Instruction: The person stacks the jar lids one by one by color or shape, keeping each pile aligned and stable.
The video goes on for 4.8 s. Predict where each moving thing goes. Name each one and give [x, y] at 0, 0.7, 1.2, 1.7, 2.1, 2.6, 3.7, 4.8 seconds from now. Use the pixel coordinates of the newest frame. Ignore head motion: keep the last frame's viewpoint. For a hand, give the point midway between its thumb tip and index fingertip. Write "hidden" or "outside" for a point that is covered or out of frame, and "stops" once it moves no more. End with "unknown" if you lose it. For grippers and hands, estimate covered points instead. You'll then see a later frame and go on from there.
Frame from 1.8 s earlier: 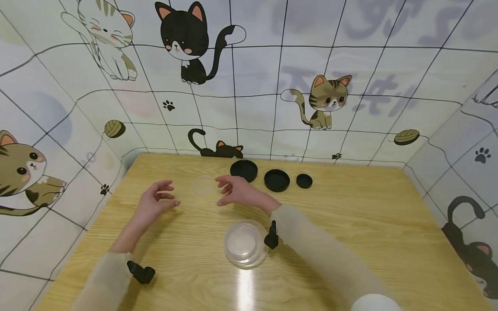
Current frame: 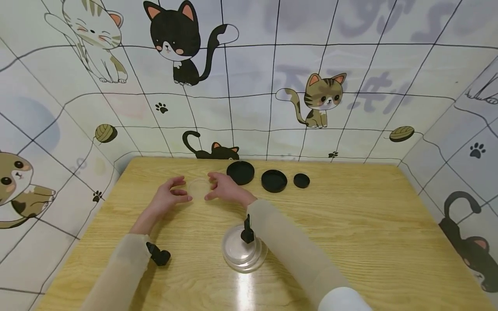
small clear lid: [198, 188] [198, 188] [199, 191] [199, 192] [205, 191] [215, 195] [239, 239] [240, 243]
left hand: [190, 187] [192, 191] [194, 193] [194, 193] [199, 193] [210, 199] [233, 241] [232, 240]
right hand: [208, 186] [209, 191] [208, 191] [209, 191] [214, 190] [227, 195] [249, 237] [251, 234]

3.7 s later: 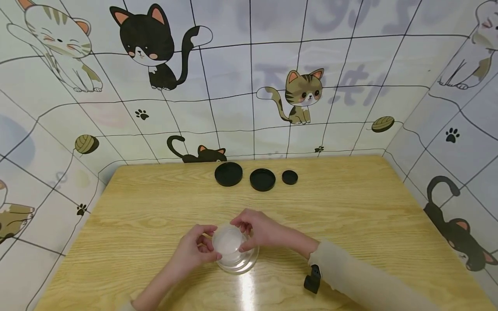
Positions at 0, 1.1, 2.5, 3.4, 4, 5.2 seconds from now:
left hand: [222, 243] [221, 243] [210, 170] [216, 173] [218, 176] [222, 178]
right hand: [237, 238] [240, 234] [242, 163] [243, 164] [242, 170] [240, 174]

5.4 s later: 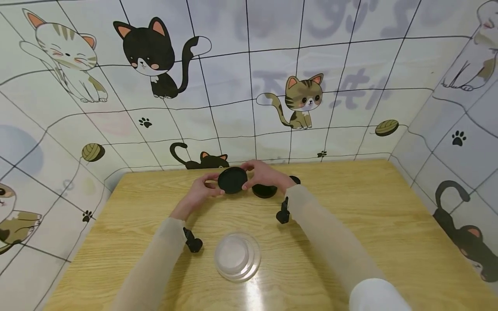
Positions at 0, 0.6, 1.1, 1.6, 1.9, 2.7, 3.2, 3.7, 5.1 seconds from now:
large black lid: [233, 180] [238, 184] [253, 193] [270, 213] [282, 224] [304, 248] stops
left hand: [225, 183] [230, 186] [243, 196] [260, 218] [271, 229] [294, 254] [295, 254] [293, 254] [252, 177]
right hand: [243, 178] [251, 182] [268, 191] [285, 213] [297, 225] [319, 249] [319, 248] [318, 250] [280, 178]

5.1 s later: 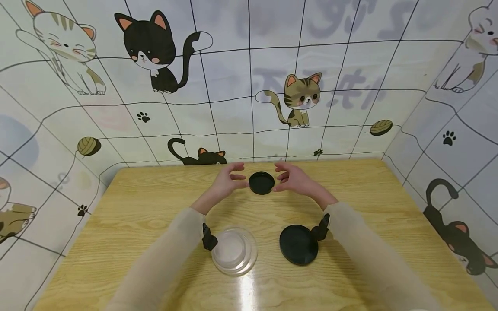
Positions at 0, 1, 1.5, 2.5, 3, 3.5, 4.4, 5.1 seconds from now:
medium black lid: [261, 182] [257, 183] [255, 185] [256, 186] [266, 180] [285, 204] [300, 240] [299, 243]
left hand: [250, 173] [251, 182] [249, 186] [250, 187] [259, 182] [276, 205] [293, 243] [291, 248]
right hand: [277, 175] [269, 184] [267, 185] [267, 185] [279, 182] [300, 205] [314, 241] [312, 244]

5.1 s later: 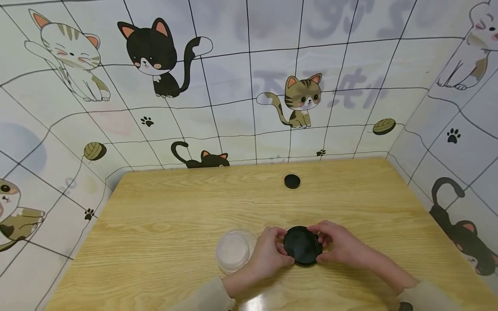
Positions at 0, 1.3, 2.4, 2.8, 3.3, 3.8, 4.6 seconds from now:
left hand: [294, 249] [285, 173] [287, 175] [289, 179] [289, 181] stops
right hand: [315, 245] [312, 174] [302, 177] [301, 178] [299, 180] stops

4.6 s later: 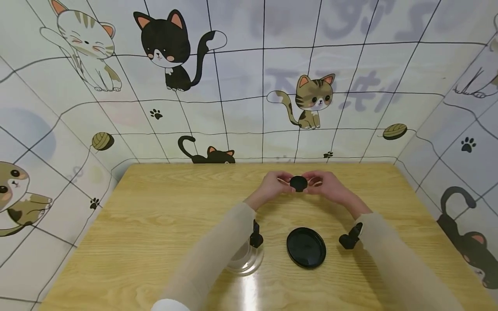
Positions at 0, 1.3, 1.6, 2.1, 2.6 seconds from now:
small black lid: [299, 183] [312, 221] [308, 236] [301, 246] [301, 245]
left hand: [298, 184] [310, 224] [307, 238] [300, 247] [299, 248]
right hand: [306, 184] [320, 222] [317, 236] [309, 246] [307, 247]

